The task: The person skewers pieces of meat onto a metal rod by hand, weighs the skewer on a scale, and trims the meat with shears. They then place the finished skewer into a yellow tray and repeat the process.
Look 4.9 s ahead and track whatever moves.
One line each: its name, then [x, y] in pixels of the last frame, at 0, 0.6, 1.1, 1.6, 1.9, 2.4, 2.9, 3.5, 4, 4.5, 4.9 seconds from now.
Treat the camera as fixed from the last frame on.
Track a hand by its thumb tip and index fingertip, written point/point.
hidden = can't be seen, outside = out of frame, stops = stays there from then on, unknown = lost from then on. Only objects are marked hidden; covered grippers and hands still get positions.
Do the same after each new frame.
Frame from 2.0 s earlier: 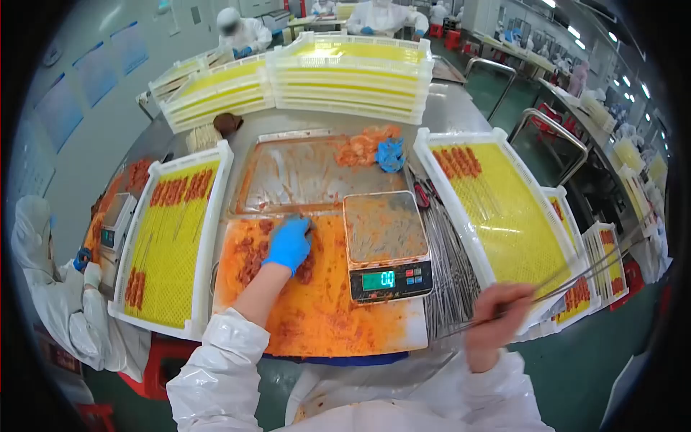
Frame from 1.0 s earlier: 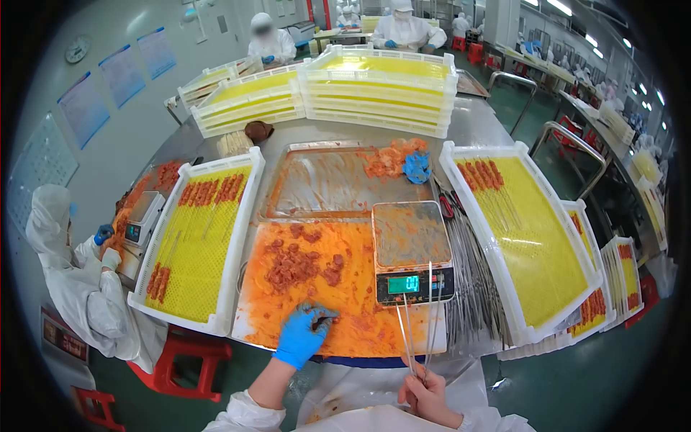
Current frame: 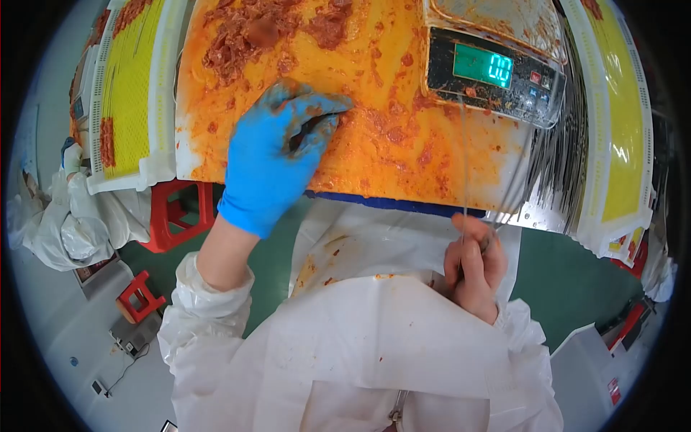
bunch of metal skewers: [497, 205] [387, 179] [430, 190] [459, 176] [433, 166] [461, 162] [435, 155] [417, 138] [421, 140] [428, 134] [467, 142]
metal skewer for meat: [465, 173] [366, 208] [396, 205] [404, 187] [389, 185] [401, 192] [394, 187] [389, 178] [396, 183] [387, 177] [392, 171]
small red meat piece: [344, 117] hidden hidden [350, 121] [340, 122] [353, 129] [349, 127] [350, 128] [359, 133] [354, 133] [377, 151]
left hand: [316, 122]/[331, 102] [296, 86]/[331, 79] [321, 148]/[332, 132] [325, 126]/[337, 109] [310, 124]/[325, 108] [329, 131]/[345, 114] [316, 128]/[336, 113] [322, 131]/[337, 119] [333, 129]/[339, 112] [313, 120]/[318, 99] [312, 116]/[325, 96]
right hand: [468, 242]/[453, 221] [423, 266]/[414, 261] [438, 278]/[415, 264] [443, 260]/[442, 237] [432, 255]/[427, 229] [448, 268]/[444, 243] [437, 257]/[431, 230] [434, 245]/[428, 217] [426, 241]/[421, 214] [420, 232]/[416, 206] [441, 247]/[437, 225]

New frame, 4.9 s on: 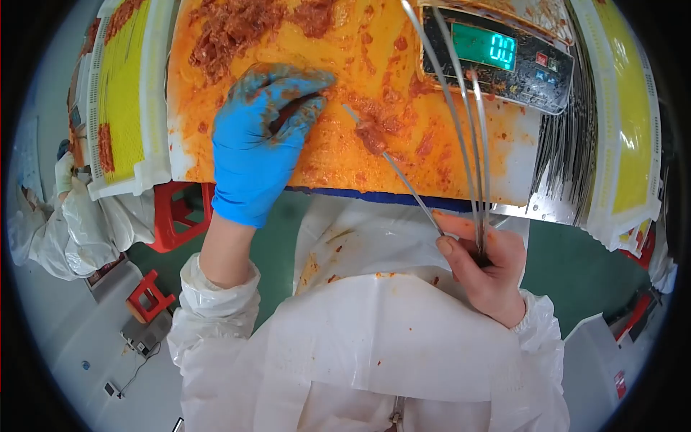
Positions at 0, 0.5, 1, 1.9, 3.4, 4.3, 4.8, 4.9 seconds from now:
bunch of metal skewers: [472, 130] [446, 127] [487, 131] [449, 135] [477, 127] [452, 127] [440, 125] [439, 121]
metal skewer for meat: [392, 163] [381, 156] [408, 159] [378, 172] [401, 152] [393, 167] stops
small red meat piece: [375, 141] [362, 135] [397, 145] [368, 161] [408, 165] [399, 178] stops
pale fatty meat piece: hidden hidden hidden hidden [329, 79] [337, 100] [341, 109] [342, 110]
left hand: [303, 107]/[316, 86] [306, 106]/[317, 86] [311, 102]/[325, 78] [295, 111]/[304, 100] [301, 77]/[324, 65] [308, 101]/[311, 87] [310, 104]/[319, 92] [313, 109]/[321, 94]
right hand: [446, 243]/[441, 219] [426, 233]/[423, 204] [448, 238]/[446, 212] [429, 247]/[423, 224] [444, 234]/[442, 210] [439, 241]/[436, 220] stops

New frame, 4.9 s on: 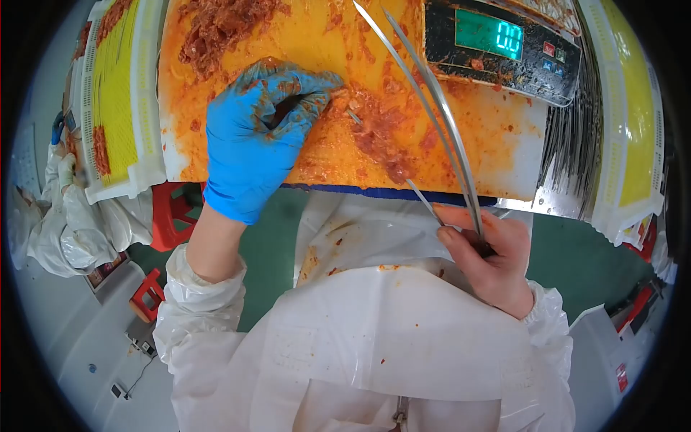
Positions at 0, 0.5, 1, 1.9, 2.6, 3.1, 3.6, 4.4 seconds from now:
bunch of metal skewers: [443, 113] [495, 86] [464, 132] hidden hidden [642, 84] [608, 118] [518, 127]
metal skewer for meat: [394, 164] [393, 99] [403, 171] [526, 10] [526, 10] [526, 10] [480, 92] [393, 151]
small red meat piece: [398, 171] [410, 119] [415, 191] [524, 3] [524, 3] [524, 3] [492, 115] [413, 180]
small red meat piece: hidden hidden hidden hidden outside [362, 2] [306, 75] [320, 81]
left hand: [308, 103]/[317, 87] [248, 103]/[250, 80] [314, 106]/[322, 90] outside outside outside [290, 84]/[301, 57] [291, 84]/[302, 68]
right hand: [446, 236]/[442, 213] [454, 196]/[453, 172] [445, 240]/[442, 222] [629, 101]/[603, 69] [634, 143]/[611, 116] [603, 106]/[603, 80] [521, 196]/[523, 167] [456, 233]/[448, 212]

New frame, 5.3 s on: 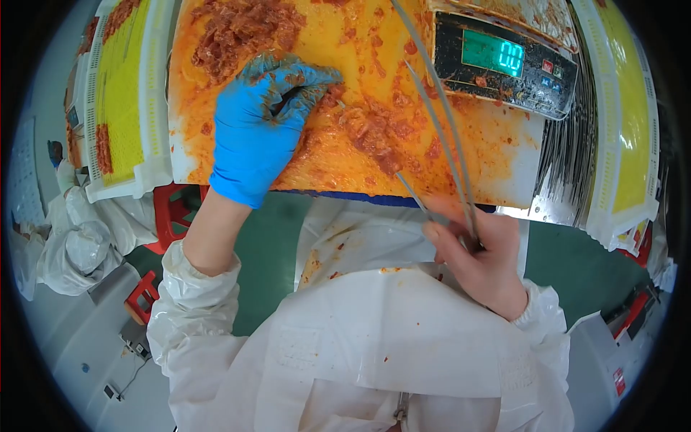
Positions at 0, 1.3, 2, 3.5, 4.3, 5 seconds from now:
bunch of metal skewers: [448, 130] [410, 93] [426, 122] [555, 181] [432, 137] [412, 129]
metal skewer for meat: [383, 157] [332, 137] [327, 123] hidden hidden hidden
small red meat piece: [390, 165] [350, 161] hidden hidden hidden hidden
small red meat piece: [331, 95] hidden [282, 59] hidden hidden hidden
small red meat piece: hidden hidden hidden [342, 66] [325, 120] [357, 121]
left hand: [314, 93]/[326, 75] [223, 29]/[291, 3] [306, 71]/[379, 52] [332, 74]/[347, 46] [309, 135]/[318, 114] [335, 124]/[351, 111]
right hand: [433, 225]/[428, 206] [399, 228]/[393, 202] [398, 230]/[394, 208] [503, 249]/[486, 224] [430, 242]/[422, 222] [429, 233]/[424, 209]

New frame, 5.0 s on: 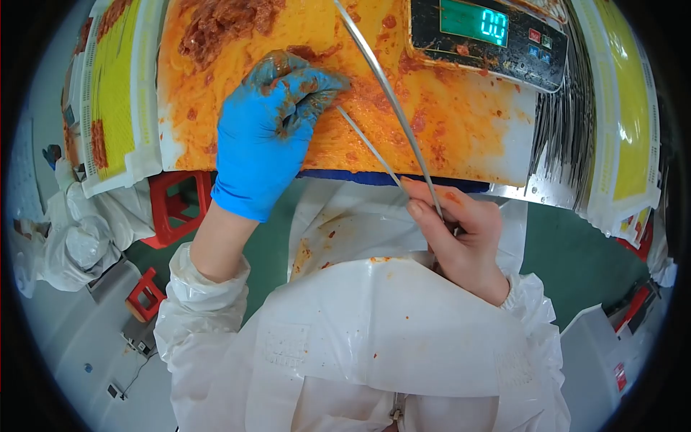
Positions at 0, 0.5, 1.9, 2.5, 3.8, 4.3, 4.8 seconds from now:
bunch of metal skewers: [394, 103] [458, 99] [439, 126] [452, 121] [482, 102] [448, 111] [415, 113]
metal skewer for meat: [374, 150] [382, 130] [391, 156] [400, 157] [400, 135] [383, 153] [368, 157]
small red meat piece: [336, 95] [370, 113] [381, 145] [392, 146] [404, 141] [386, 157] [365, 153]
red meat chunk: hidden hidden hidden hidden [295, 31] [313, 78] [317, 95]
left hand: [313, 100]/[329, 85] [284, 71]/[296, 46] [323, 93]/[341, 71] [326, 90]/[342, 72] [301, 86]/[313, 70] [297, 85]/[301, 66] [295, 97]/[303, 82]
right hand: [416, 212]/[410, 186] [429, 215]/[425, 188] [438, 230]/[433, 208] [453, 235]/[446, 209] [450, 231]/[445, 206] [443, 232]/[436, 211] [425, 226]/[416, 204]

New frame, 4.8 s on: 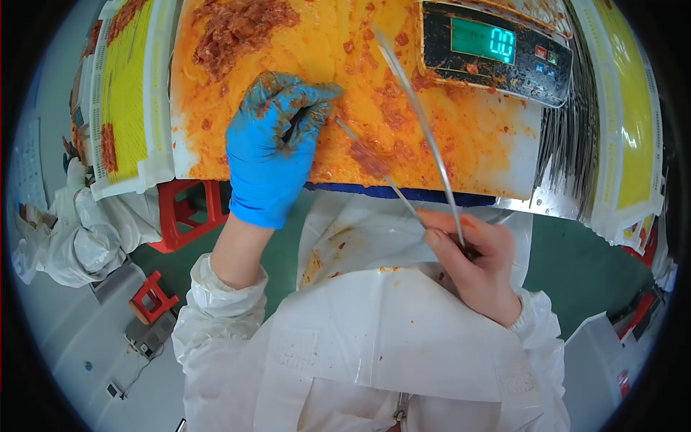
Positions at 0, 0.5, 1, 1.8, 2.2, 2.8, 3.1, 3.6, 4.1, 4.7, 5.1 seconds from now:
bunch of metal skewers: [426, 130] [439, 99] [488, 134] [425, 109] [480, 112] [450, 122] [451, 127] [434, 120] [581, 30] [642, 89] hidden
metal skewer for meat: [381, 172] [375, 129] [409, 159] [381, 136] [402, 139] [383, 161] [392, 166] [377, 156] outside [550, 7] [550, 7]
small red meat piece: [378, 168] [377, 134] [417, 171] [379, 135] [409, 151] [390, 172] [401, 178] [385, 167] outside outside outside
red meat chunk: [333, 111] [353, 102] [394, 137] hidden hidden hidden hidden hidden hidden hidden hidden
red meat chunk: hidden hidden hidden hidden [315, 73] [315, 98] [323, 99] [328, 95] outside outside outside
left hand: [311, 112]/[320, 98] [279, 42]/[279, 23] [315, 93]/[329, 65] [328, 87]/[344, 67] [293, 58]/[306, 44] [294, 93]/[300, 68] [305, 105]/[313, 78] [307, 104]/[312, 89] [304, 75]/[312, 54] [182, 11]/outside unknown
right hand: [435, 238]/[426, 218] [430, 213]/[426, 193] [455, 243]/[452, 223] [424, 210]/[422, 190] [450, 228]/[445, 205] [437, 236]/[432, 218] [446, 237]/[441, 220] [431, 233]/[427, 215] [577, 67]/[567, 53] [610, 139]/[599, 122] [624, 142]/[601, 124]

